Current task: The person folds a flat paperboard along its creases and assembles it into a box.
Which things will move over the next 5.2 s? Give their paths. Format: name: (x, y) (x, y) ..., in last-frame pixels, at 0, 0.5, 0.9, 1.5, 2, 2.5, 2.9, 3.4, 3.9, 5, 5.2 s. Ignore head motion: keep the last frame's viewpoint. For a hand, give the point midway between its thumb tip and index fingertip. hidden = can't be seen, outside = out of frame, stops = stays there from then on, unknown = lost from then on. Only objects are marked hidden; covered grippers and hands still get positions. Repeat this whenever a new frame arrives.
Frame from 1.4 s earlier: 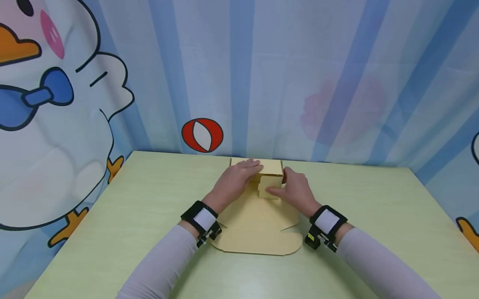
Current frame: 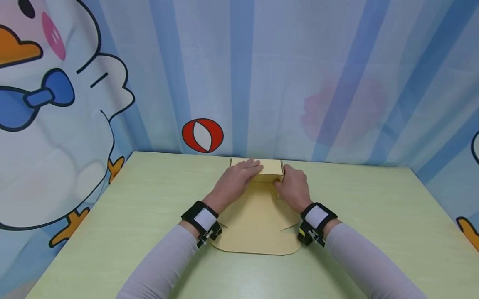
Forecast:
tan paperboard box: (257, 205) (257, 205) (257, 205) (257, 205) (257, 205) (257, 205) (257, 205) (254, 205) (245, 196) (251, 194) (250, 192)
right hand: (275, 175) (276, 175) (274, 174) (274, 174) (275, 175) (275, 173) (275, 176) (274, 180) (283, 179) (292, 152) (288, 149)

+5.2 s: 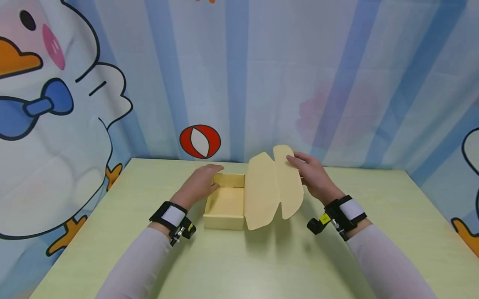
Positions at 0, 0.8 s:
left hand: (223, 176) (222, 186)

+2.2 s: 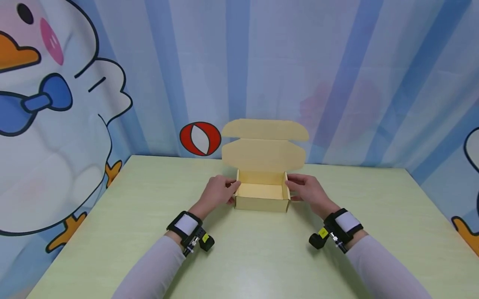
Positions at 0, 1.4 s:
left hand: (241, 183) (231, 150)
right hand: (282, 177) (292, 153)

